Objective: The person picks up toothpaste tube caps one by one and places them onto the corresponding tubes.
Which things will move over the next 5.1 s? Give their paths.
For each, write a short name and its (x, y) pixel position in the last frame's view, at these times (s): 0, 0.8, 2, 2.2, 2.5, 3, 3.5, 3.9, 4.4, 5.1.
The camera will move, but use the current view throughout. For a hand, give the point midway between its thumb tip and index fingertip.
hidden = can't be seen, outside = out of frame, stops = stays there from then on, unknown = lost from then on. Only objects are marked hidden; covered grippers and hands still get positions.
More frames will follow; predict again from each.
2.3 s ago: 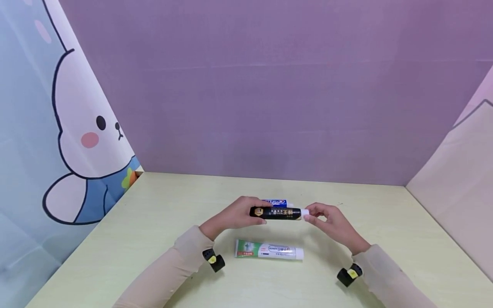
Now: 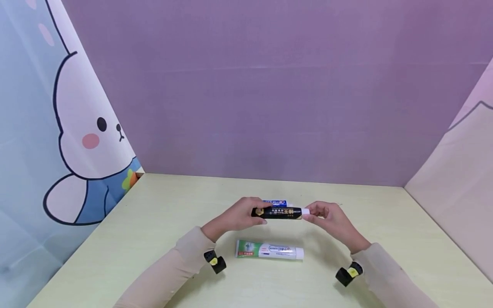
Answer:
black toothpaste tube: (273, 213) (271, 213) (270, 220) (270, 223) (271, 223) (270, 226) (269, 229) stops
large white cap: (306, 212) (303, 213) (299, 220) (300, 223) (300, 225) (298, 229) stops
left hand: (268, 214) (267, 215) (263, 223) (263, 224) (264, 224) (264, 228) (262, 232) (262, 234) (259, 220) unknown
right hand: (302, 218) (301, 214) (306, 211) (307, 211) (305, 211) (306, 209) (309, 209) stops

